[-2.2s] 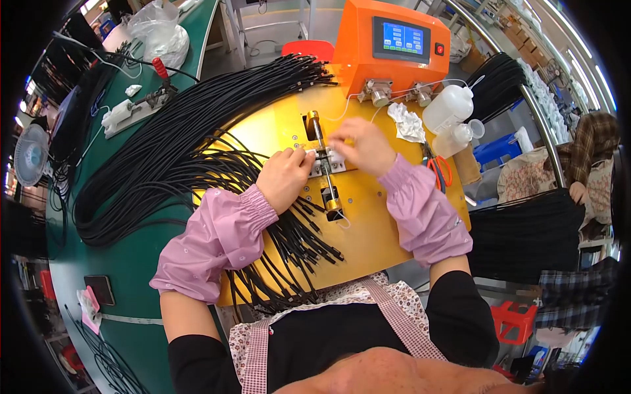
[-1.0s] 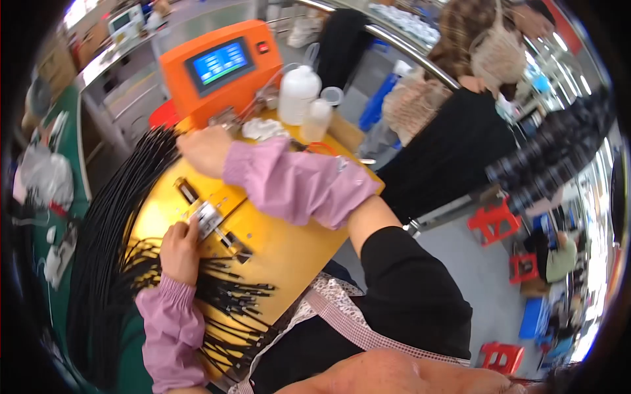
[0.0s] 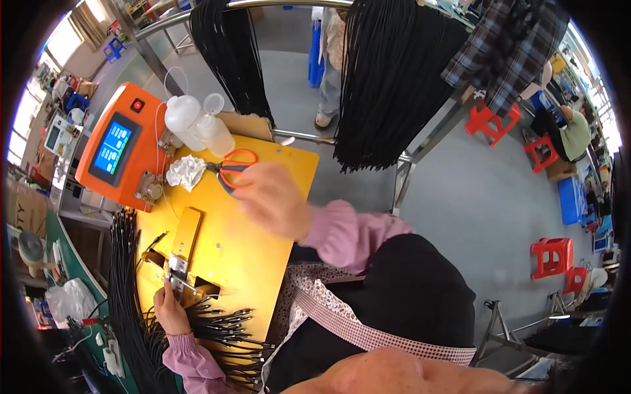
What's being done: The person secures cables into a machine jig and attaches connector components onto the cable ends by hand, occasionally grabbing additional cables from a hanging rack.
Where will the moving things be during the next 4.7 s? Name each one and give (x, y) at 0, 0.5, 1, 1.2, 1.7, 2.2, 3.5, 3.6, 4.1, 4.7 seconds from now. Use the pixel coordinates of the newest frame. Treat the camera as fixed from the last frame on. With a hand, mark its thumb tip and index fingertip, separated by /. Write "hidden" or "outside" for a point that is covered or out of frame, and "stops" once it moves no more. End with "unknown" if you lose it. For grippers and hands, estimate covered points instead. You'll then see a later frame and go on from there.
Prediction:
small bunch of black cables: hidden hidden hidden hidden hidden (437, 126) (383, 178) (385, 175) (379, 178) (371, 184)
right hand: (244, 202)/(238, 194) (333, 132)/(332, 120) (369, 47)/(378, 30) (299, 47)/(297, 26) (264, 83)/(263, 55) (414, 136)/(414, 135) (362, 193)/(362, 196) (363, 197)/(362, 200) (360, 195)/(359, 199) (350, 201)/(349, 206)

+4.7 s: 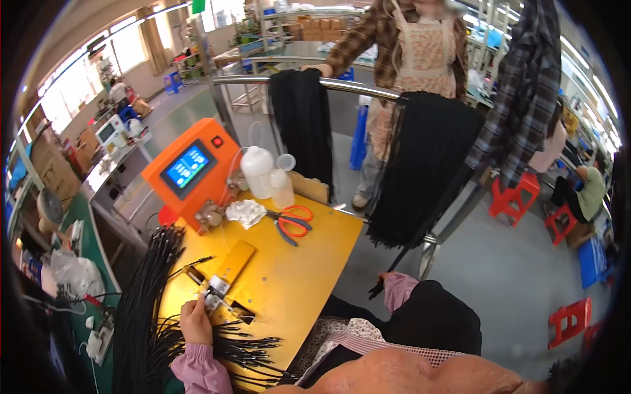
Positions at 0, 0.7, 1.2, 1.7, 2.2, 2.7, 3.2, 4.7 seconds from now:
small bunch of black cables: (399, 258) (385, 259) (388, 266) (391, 266) hidden hidden hidden hidden
left hand: (201, 311)/(202, 297) (203, 310)/(203, 296) (203, 309)/(203, 296) (201, 306)/(202, 294) (201, 305)/(202, 294) (201, 304)/(203, 295) (192, 312)/(192, 306) unknown
right hand: (378, 273)/(376, 277) (371, 272)/(368, 277) (366, 278)/(364, 286) (365, 282)/(370, 289) (396, 330)/(390, 329) (394, 324)/(389, 327) (367, 320)/(364, 317) (197, 251)/(196, 250)

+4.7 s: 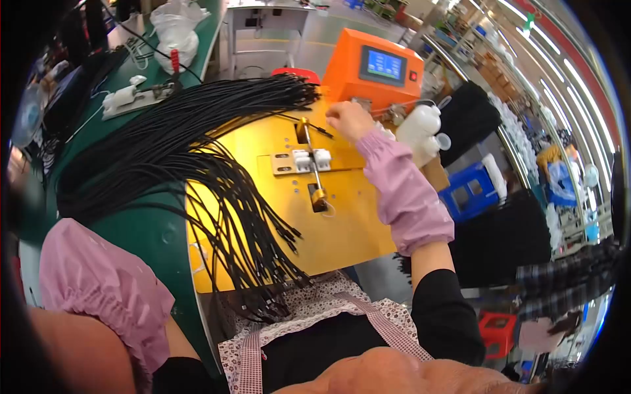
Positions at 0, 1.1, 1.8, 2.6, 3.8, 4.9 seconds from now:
black cable with connector: (291, 118) (277, 142) (300, 156) (299, 158) (278, 183) (288, 188)
black cable with connector: hidden hidden hidden (303, 98) (299, 156) (302, 154)
right hand: (334, 121)/(331, 120) (307, 147)/(302, 141) (318, 152)/(316, 151) (310, 103)/(313, 105) (323, 151)/(322, 152) (324, 97)/(326, 97)

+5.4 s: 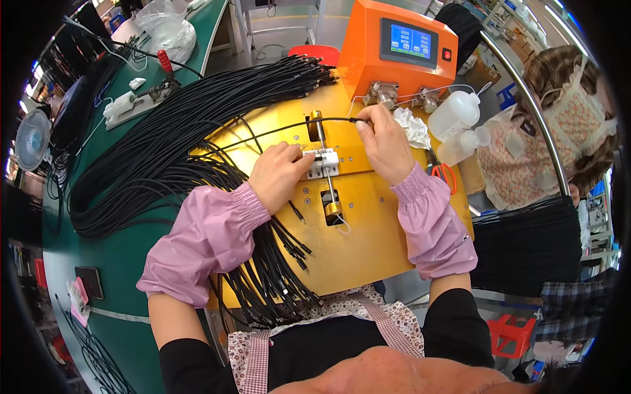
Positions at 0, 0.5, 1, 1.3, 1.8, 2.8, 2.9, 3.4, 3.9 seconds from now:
black cable with connector: (311, 121) (322, 169) (317, 163) (318, 164) (318, 158) (313, 160) (313, 160) (281, 236) (316, 217)
black cable with connector: hidden hidden hidden hidden hidden (288, 125) (289, 125) (305, 154) (317, 162)
left hand: (297, 169)/(311, 155) (309, 181)/(314, 176) (309, 172)/(309, 171) (307, 173)/(313, 168) (302, 169)/(309, 157) (302, 169)/(308, 155) (301, 169)/(310, 155) (285, 250)/(294, 250) (304, 167)/(310, 161)
right hand: (361, 128)/(361, 123) (338, 173)/(334, 166) (343, 163)/(339, 157) (341, 162)/(338, 159) (338, 153)/(336, 148) (333, 113)/(332, 111) (334, 117)/(333, 114) (334, 153)/(336, 147) (336, 162)/(335, 157)

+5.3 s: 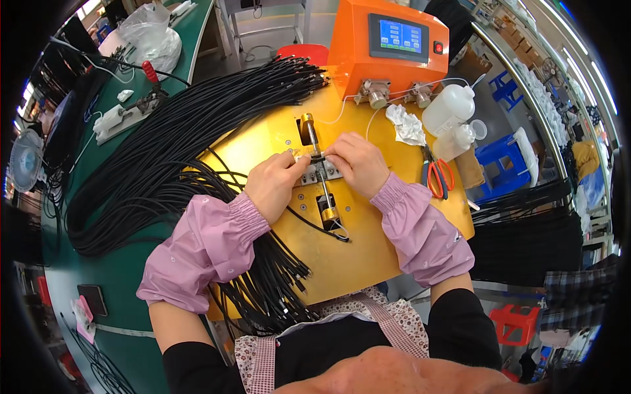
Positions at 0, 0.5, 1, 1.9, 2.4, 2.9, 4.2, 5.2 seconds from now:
black cable with connector: (312, 160) (309, 162) (308, 164) (292, 221) stops
black cable with connector: hidden (293, 95) (301, 94) (309, 163) (310, 161) (309, 163) hidden hidden
black cable with connector: hidden hidden hidden hidden hidden (293, 89) (308, 163) (306, 163)
black cable with connector: hidden hidden hidden hidden hidden hidden (285, 110) (296, 132)
right hand: (331, 157)/(332, 157) (304, 99)/(305, 98) (321, 96)/(316, 92) (335, 158)/(332, 156) (335, 166)/(335, 162) (310, 86)/(314, 90) (337, 163)/(333, 160) (351, 135)/(351, 131)

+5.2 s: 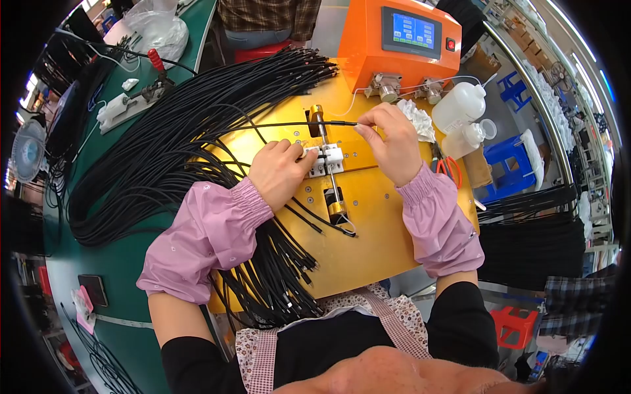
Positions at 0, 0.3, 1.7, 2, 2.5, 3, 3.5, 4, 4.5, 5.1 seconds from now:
black cable with connector: (306, 123) (304, 118) (318, 156) (316, 156) (305, 170) hidden hidden hidden hidden hidden
black cable with connector: hidden hidden (312, 75) (309, 97) (311, 117) (318, 155) (318, 156) (315, 156) hidden hidden
black cable with connector: hidden hidden hidden hidden hidden hidden (305, 74) (320, 112) (323, 154) (318, 156)
left hand: (303, 163)/(309, 149) (299, 167)/(306, 161) (307, 164)/(313, 150) (303, 163)/(308, 150) (295, 179)/(299, 176) (305, 164)/(311, 155) (308, 165)/(309, 155) (300, 162)/(309, 153) (307, 185)/(319, 182) (309, 163)/(313, 151)
right hand: (363, 128)/(362, 124) (355, 133)/(353, 130) (333, 73)/(333, 74) (364, 99)/(361, 96) (359, 134)/(358, 130) (344, 155)/(341, 153) (322, 72)/(325, 71) (374, 119)/(374, 117) (343, 153)/(339, 149) (327, 87)/(329, 89)

